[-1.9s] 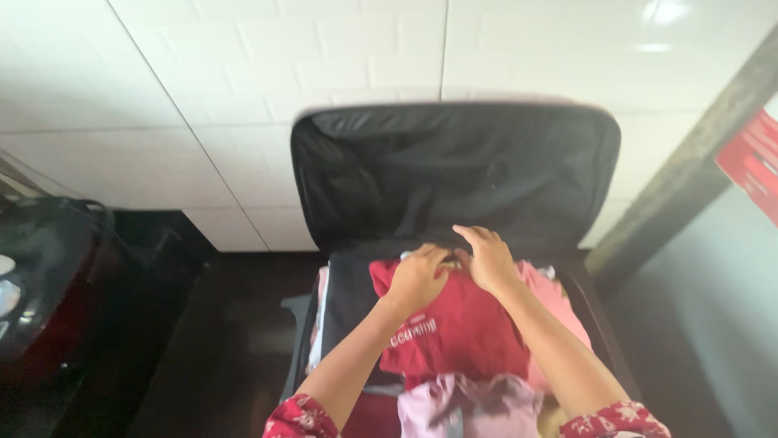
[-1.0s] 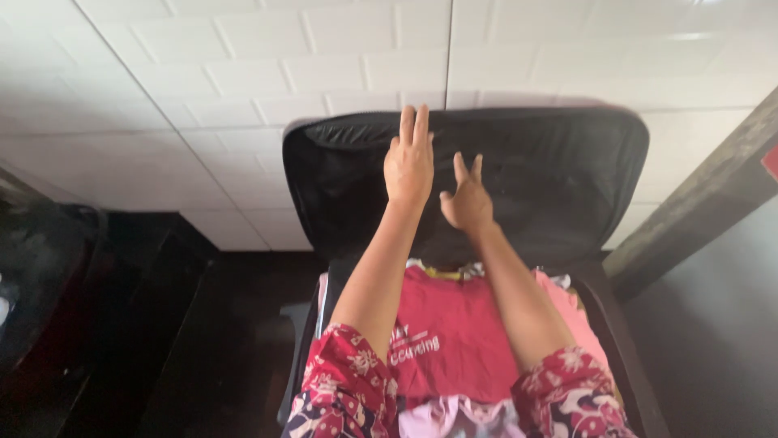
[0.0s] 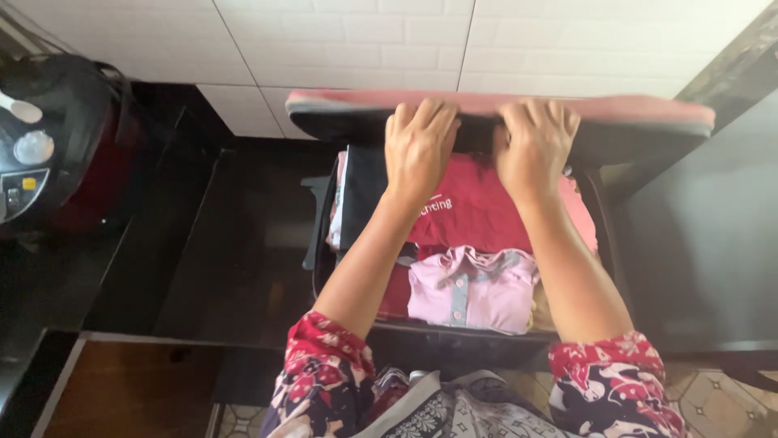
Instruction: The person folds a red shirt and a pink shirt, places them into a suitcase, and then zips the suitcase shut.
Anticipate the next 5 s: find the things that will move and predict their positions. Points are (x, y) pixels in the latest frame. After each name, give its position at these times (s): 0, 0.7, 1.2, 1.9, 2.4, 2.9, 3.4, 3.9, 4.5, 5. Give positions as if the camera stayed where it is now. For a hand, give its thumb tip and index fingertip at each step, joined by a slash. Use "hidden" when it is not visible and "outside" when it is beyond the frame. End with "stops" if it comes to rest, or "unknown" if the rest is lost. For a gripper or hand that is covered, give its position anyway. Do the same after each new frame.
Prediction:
pink fabric suitcase: (474, 201) (446, 194) (439, 197) (442, 199) (445, 198) (453, 197) (495, 229) (493, 219) (490, 218) (487, 224)
left hand: (455, 122)/(456, 106) (402, 279)/(404, 276) (398, 305)/(403, 291) (399, 314)/(403, 303) (400, 318)/(400, 312) (402, 323)/(404, 312) (402, 343)/(407, 337) (342, 120)/(347, 117) (353, 117)/(368, 115) (363, 123)/(370, 120)
right hand: (502, 127)/(502, 117) (448, 275)/(446, 276) (433, 299)/(431, 299) (427, 298)/(423, 293) (408, 292)/(400, 266) (386, 230)/(380, 211) (365, 172)/(370, 143) (361, 187)/(363, 157) (356, 189)/(358, 159) (355, 193)/(357, 164)

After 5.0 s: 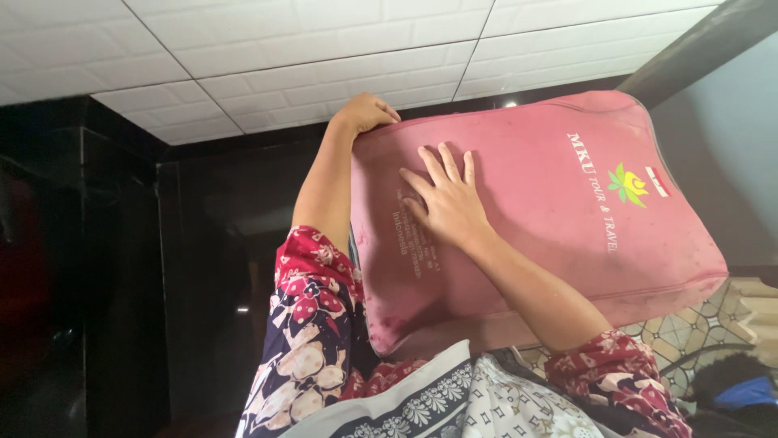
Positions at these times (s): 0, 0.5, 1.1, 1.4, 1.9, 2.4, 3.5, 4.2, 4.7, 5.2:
pink fabric suitcase: (529, 217) (537, 216) (531, 223) (537, 223) (538, 223) (538, 225) (551, 229) (550, 222) (551, 223) (544, 220)
left hand: (391, 123)/(396, 119) (384, 120)/(385, 122) (377, 122)/(356, 125) (394, 126)/(389, 126) (409, 127)/(404, 127) (400, 126)/(393, 127) (417, 125)/(406, 130) (403, 117)/(401, 119) (385, 113)/(383, 112) (355, 129)/(351, 137)

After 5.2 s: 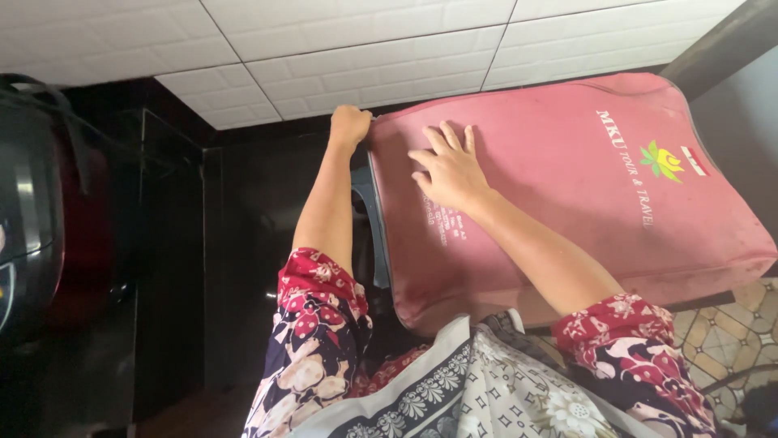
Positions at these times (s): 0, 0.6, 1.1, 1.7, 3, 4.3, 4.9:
pink fabric suitcase: (559, 201) (554, 191) (560, 208) (573, 204) (544, 220) (514, 216) (493, 216)
left hand: (366, 114)/(362, 122) (363, 111)/(380, 105) (369, 131)/(386, 121) (362, 156)/(371, 150) (355, 267)/(361, 263) (385, 325)/(384, 322) (376, 323)/(377, 307)
right hand: (417, 179)/(414, 156) (405, 209)/(399, 186) (406, 227)/(393, 191) (411, 157)/(399, 121) (401, 271)/(392, 239) (390, 331)/(392, 326) (386, 320)/(391, 318)

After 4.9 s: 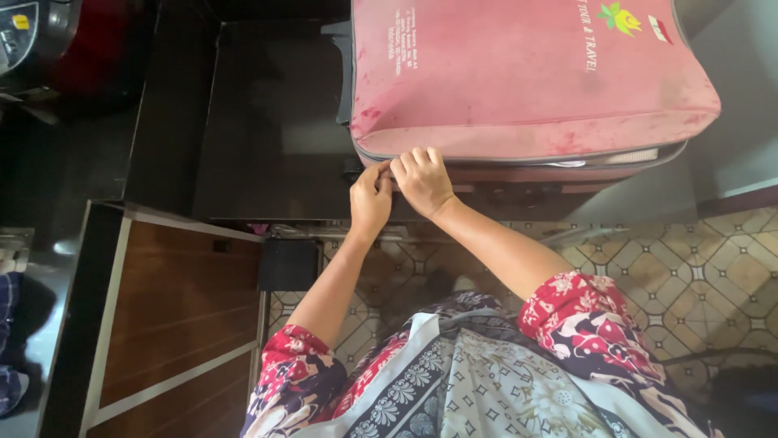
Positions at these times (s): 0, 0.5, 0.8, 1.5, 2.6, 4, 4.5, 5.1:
pink fabric suitcase: (523, 71) (517, 74) (518, 74) (526, 76) (490, 94) (482, 71) (482, 78) (464, 86)
left hand: (385, 176)/(388, 162) (385, 172)/(387, 152) (379, 169)/(393, 149) (435, 164)/(434, 150) (496, 178)/(503, 152) (634, 105)/(634, 85) (639, 99)/(639, 65) (612, 9)/outside
right hand: (396, 172)/(401, 170) (394, 172)/(398, 172) (399, 177)/(399, 174) (454, 171)/(464, 176) (592, 170)/(596, 177) (674, 79)/(673, 83) (685, 43)/(687, 52) (690, 44)/(695, 49)

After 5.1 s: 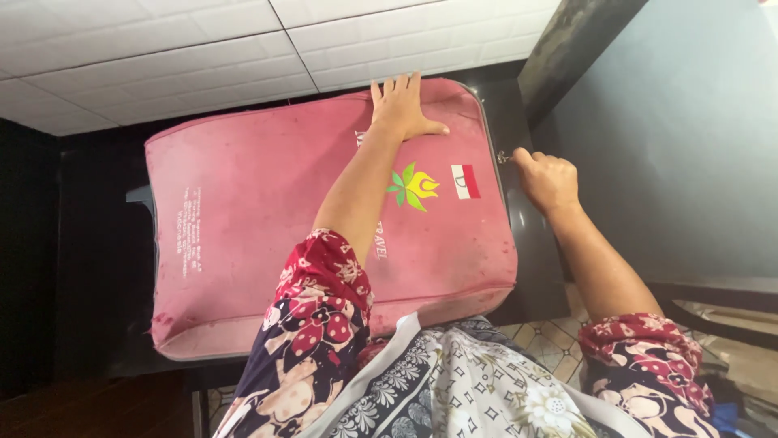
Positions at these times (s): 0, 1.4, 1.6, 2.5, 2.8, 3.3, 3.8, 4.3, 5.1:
pink fabric suitcase: (331, 219) (337, 190) stops
left hand: (444, 138)/(414, 71) (344, 220)/(330, 183) (341, 215)/(330, 179) (350, 154)/(337, 121) (340, 155)/(329, 129) (317, 165)/(301, 144) stops
right hand: (517, 161)/(522, 165) (354, 215)/(352, 181) (355, 208)/(348, 175) (363, 142)/(361, 115) (364, 146)/(364, 123) (367, 159)/(367, 130) (366, 163)/(367, 131) (362, 161)/(364, 129) (361, 168)/(366, 134)

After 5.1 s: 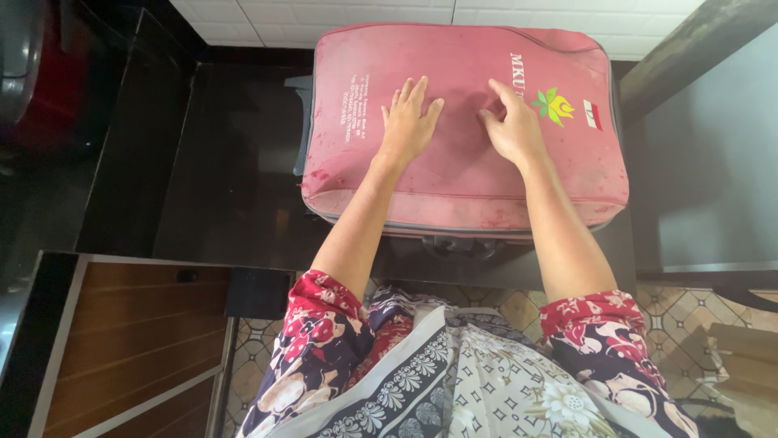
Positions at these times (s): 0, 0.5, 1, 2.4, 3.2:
left hand: (440, 104)/(422, 78) (441, 106)/(423, 79) (441, 107)/(423, 80) (444, 110)/(425, 83) (434, 93)/(407, 53)
right hand: (482, 116)/(495, 82) (482, 117)/(493, 84) (484, 119)/(496, 86) (485, 119)/(497, 85) (531, 106)/(549, 69)

